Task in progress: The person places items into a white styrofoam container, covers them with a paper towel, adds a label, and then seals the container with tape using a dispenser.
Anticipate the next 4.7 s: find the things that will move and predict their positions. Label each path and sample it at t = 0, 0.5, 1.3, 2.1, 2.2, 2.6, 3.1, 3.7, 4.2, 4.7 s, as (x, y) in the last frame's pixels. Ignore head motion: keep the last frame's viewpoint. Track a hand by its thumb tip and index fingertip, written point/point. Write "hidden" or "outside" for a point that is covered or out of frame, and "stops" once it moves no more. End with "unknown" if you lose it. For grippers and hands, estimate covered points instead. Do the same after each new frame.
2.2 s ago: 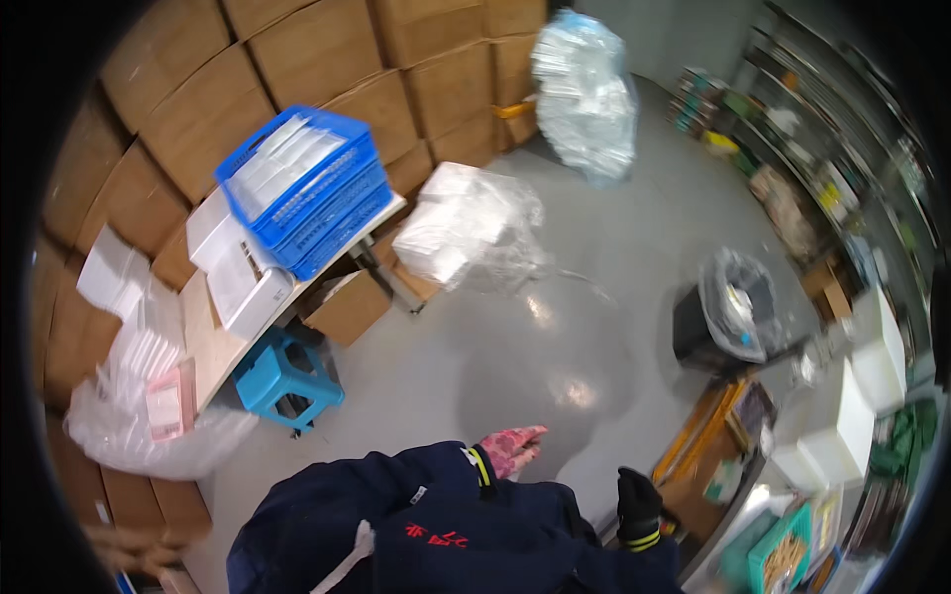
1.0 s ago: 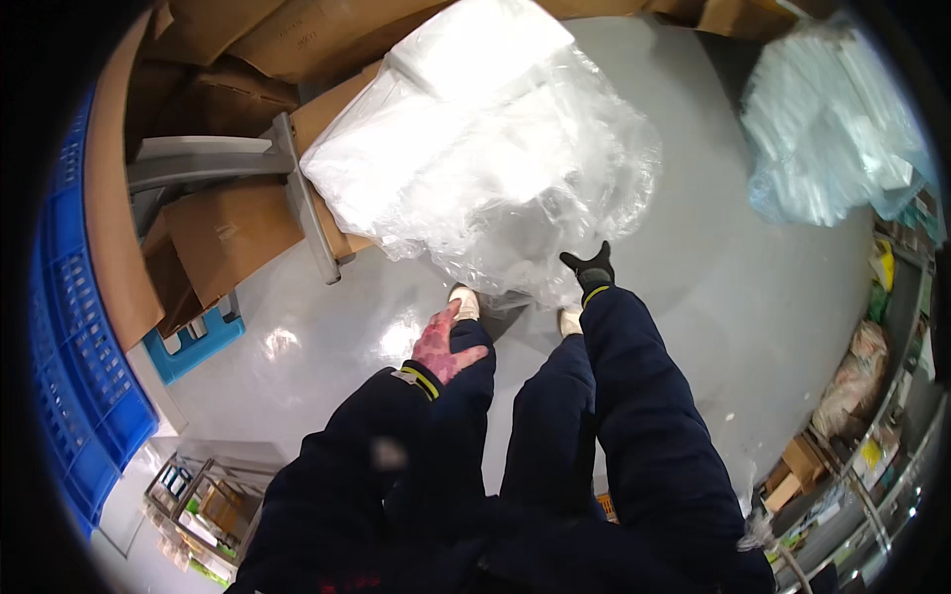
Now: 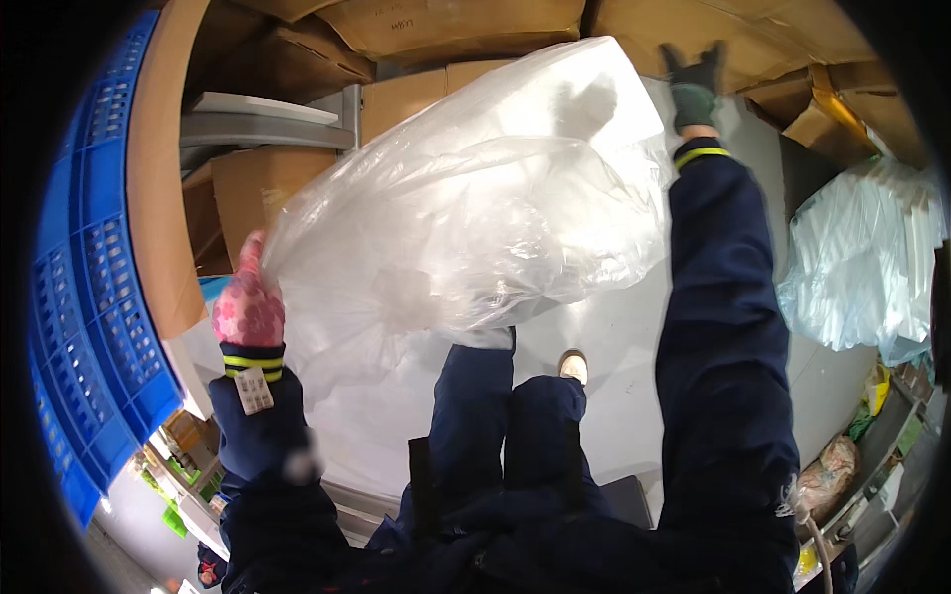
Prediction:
large clear plastic bag: (468, 208) (444, 193) (493, 145) (499, 153) (503, 153) (497, 148) (497, 148) (497, 148) (497, 148) hidden
stack of white foam lids: hidden hidden hidden (460, 191) (461, 195) (449, 195) (416, 167) (221, 192) outside outside
left hand: (266, 287)/(256, 240) (484, 300)/(502, 257) (485, 218)/(489, 202) (418, 213)/(396, 185) (418, 209)/(394, 181) (411, 207)/(375, 196) (376, 181)/(361, 166) (333, 305)/(292, 263) (362, 589)/(338, 571) (283, 592)/(279, 590)
right hand: (658, 45)/(706, 40) (571, 129)/(569, 128) (478, 265)/(469, 254) (527, 180)/(522, 182) (532, 179)/(526, 180) (521, 176)/(511, 176) (475, 193)/(478, 187) (518, 280)/(534, 184) (457, 544)/(431, 496) (260, 563)/(266, 545)

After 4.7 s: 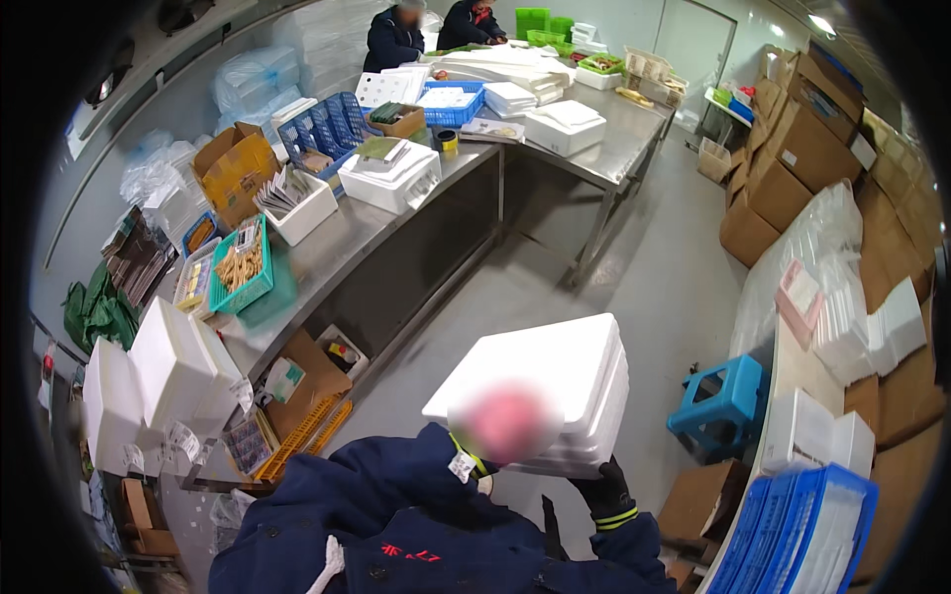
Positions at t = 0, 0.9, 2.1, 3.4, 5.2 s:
stack of white foam lids: (542, 394) (504, 108) (466, 90) stops
white foam lid: hidden hidden (379, 129) (388, 167) (396, 164)
black tape dispenser with tape roll: (447, 143) (447, 143) (447, 143) (447, 143) (412, 156)
left hand: (537, 426)/(542, 419) (487, 117)/(487, 108) (364, 141)/(366, 132) (377, 146)/(367, 154) (375, 146)/(372, 147)
right hand: (604, 469)/(589, 439) (524, 160)/(522, 144) (435, 120)/(428, 129) (415, 162)/(421, 162) (428, 159)/(424, 159)

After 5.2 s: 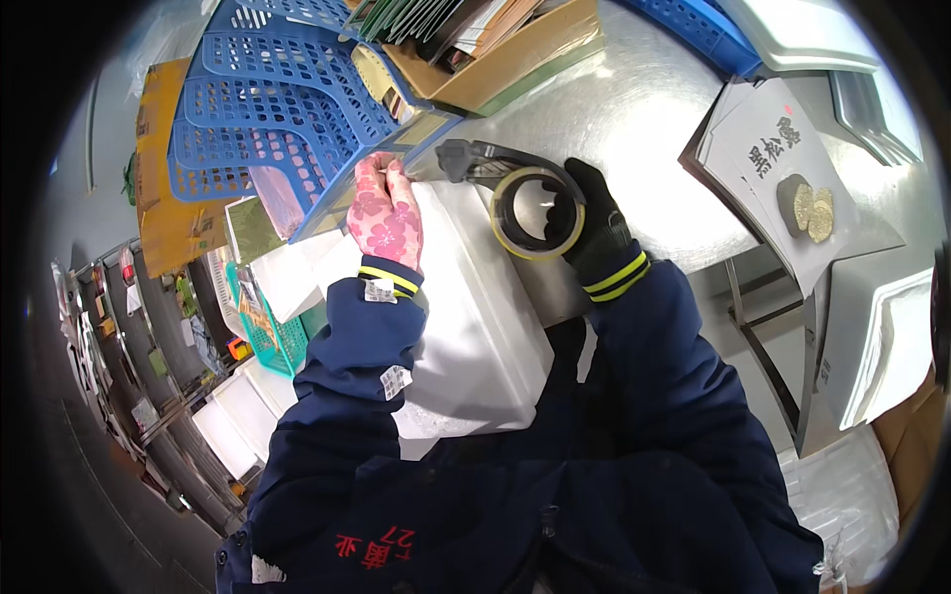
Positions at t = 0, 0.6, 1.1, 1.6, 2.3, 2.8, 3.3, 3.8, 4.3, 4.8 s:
white foam lid: (446, 309) (435, 312) (447, 323) (428, 317) (438, 316) (448, 326) (444, 316) (445, 261) (435, 311) (457, 317)
white foam box with shipping label: (513, 312) (513, 312) (513, 312) (483, 387) (498, 397) (506, 403) (473, 353) (514, 308) (528, 354) (546, 359)
black tape dispenser with tape roll: (520, 193) (513, 239) (510, 237) (505, 238) (577, 332) (584, 440) (567, 439) (583, 304) (549, 236) (633, 462)
left hand: (395, 166)/(390, 158) (386, 166)/(372, 137) (412, 154)/(405, 151) (494, 316)/(451, 274) (462, 285)/(440, 256) (457, 271)/(451, 238) (447, 191)/(446, 187) (372, 261)/(339, 243) (488, 264)/(460, 225) (478, 273)/(483, 239)
right hand: (570, 190)/(563, 171) (578, 209)/(553, 224) (556, 219)/(556, 200) (535, 224)/(547, 187) (586, 288)/(597, 254) (607, 417)/(583, 390) (607, 449)/(600, 430) (622, 269)/(622, 243) (562, 207)/(574, 165) (624, 411)/(631, 386)

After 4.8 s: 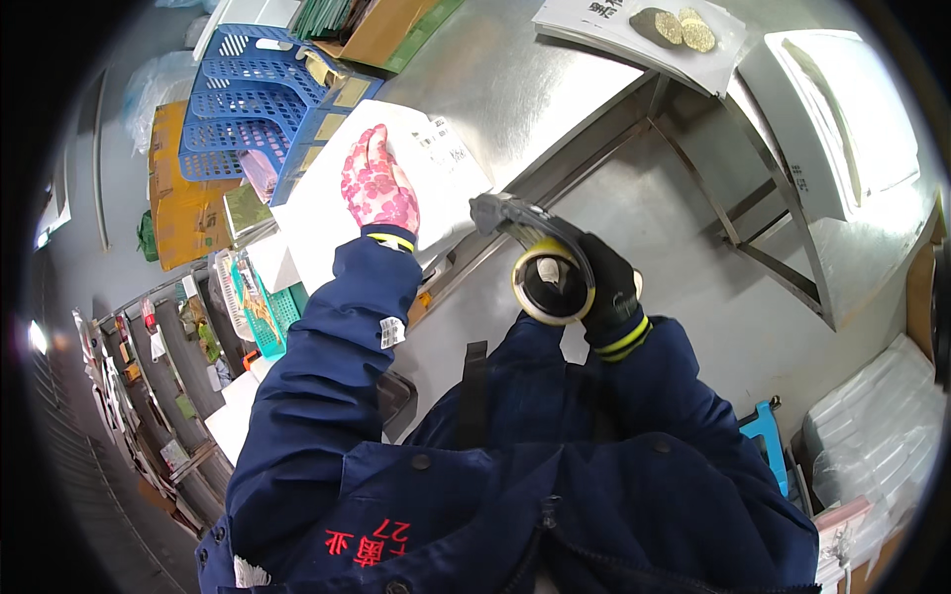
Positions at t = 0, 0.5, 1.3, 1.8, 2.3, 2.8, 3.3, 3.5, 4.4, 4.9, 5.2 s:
white foam box with shipping label: (438, 193) (438, 196) (440, 197) (437, 196) (443, 200) (444, 197) (435, 197) (433, 202) (426, 215) (422, 217) (425, 227)
black tape dispenser with tape roll: (541, 260) (573, 247) (547, 275) (537, 286) (530, 294) (505, 302) (495, 304) (482, 300) (431, 134) (522, 302) (508, 332)
left hand: (391, 161)/(384, 128) (404, 159)/(402, 143) (431, 161)/(440, 153) (402, 165)/(409, 160) (393, 154)/(401, 139) (420, 168)/(430, 164) (374, 102)/(374, 111) (308, 152)/(308, 164) (399, 194)/(374, 165) (393, 188)/(387, 143) (389, 187)/(401, 141)
right hand: (559, 261)/(557, 230) (598, 253)/(598, 217) (570, 282)/(575, 252) (562, 297)/(565, 272) (561, 299)/(556, 286) (536, 302)/(529, 305) (516, 314)/(514, 304) (499, 310)/(499, 297) (460, 108)/(459, 110) (536, 301)/(535, 277) (523, 347)/(531, 329)

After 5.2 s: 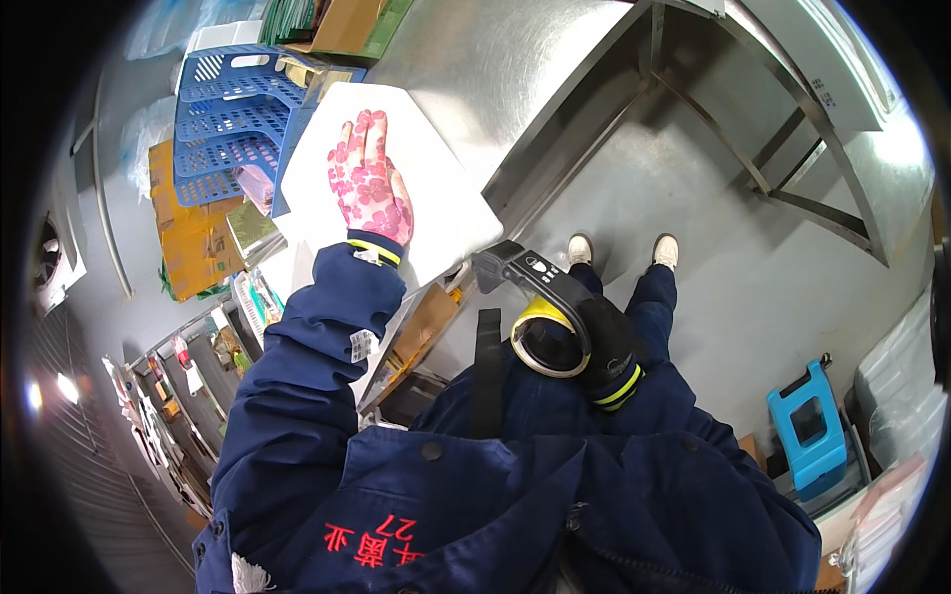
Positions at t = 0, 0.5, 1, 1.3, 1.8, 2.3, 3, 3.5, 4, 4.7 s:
white foam lid: (389, 190) (383, 199) (399, 209) (386, 164) (375, 155) (373, 157) (354, 170) (386, 165) (409, 173) (275, 463)
white foam box with shipping label: (431, 205) (401, 205) (441, 186) (457, 167) (441, 170) (439, 163) (365, 184) (389, 179) (412, 195) (300, 466)
black tape dispenser with tape roll: (541, 309) (523, 316) (524, 281) (477, 70) (551, 179) (562, 263) (519, 28) (511, 17) (502, 7) hidden
left hand: (381, 166)/(384, 114) (384, 135)/(400, 121) (301, 162)/(297, 169) (342, 175)/(319, 172) (393, 98)/(380, 59) (425, 102)/(437, 69) (495, 199)/(411, 138) (466, 182)/(439, 130) (370, 289)/(371, 293) (336, 488)/(326, 493)
right hand: (560, 325)/(566, 302) (553, 334)/(558, 306) (574, 314)/(582, 279) (523, 78)/(517, 51) (567, 179)/(561, 148) (575, 261)/(559, 225) (521, 67)/(524, 44) (398, 20)/(408, 37) (449, 40)/(451, 52) unknown

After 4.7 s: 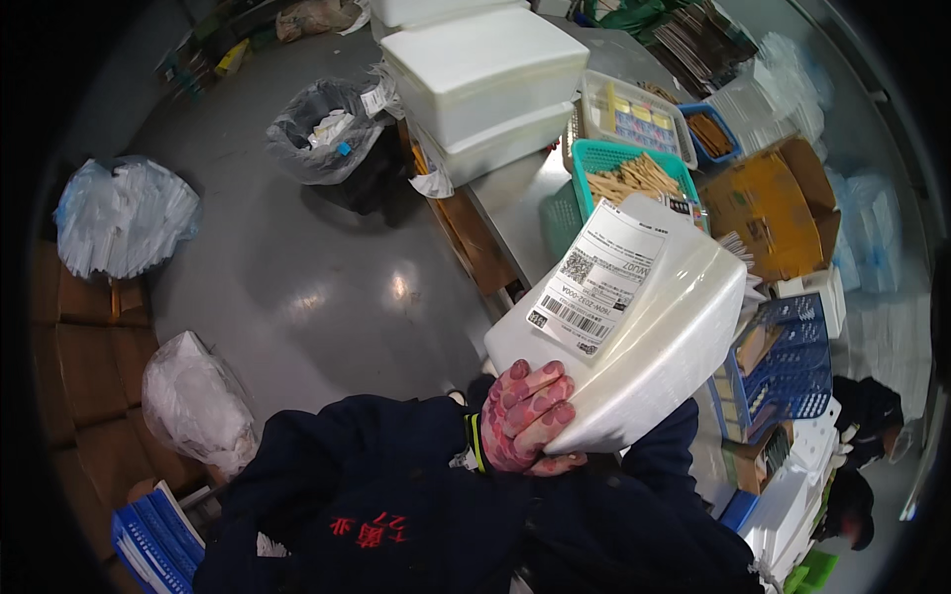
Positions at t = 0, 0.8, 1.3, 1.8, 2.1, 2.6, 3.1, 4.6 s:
white foam lid: (676, 356) outside (508, 31) (520, 39) (519, 34) (524, 36) hidden hidden
white foam box with shipping label: (609, 327) (447, 37) (469, 77) (479, 83) (475, 78) (477, 79) hidden hidden
left hand: (586, 455)/(571, 407) (496, 96)/(425, 48) (373, 96)/(406, 105) (400, 96)/(409, 108) (409, 93)/(419, 109) (417, 94)/(430, 111) (413, 96)/(425, 113) (411, 102)/(422, 120)

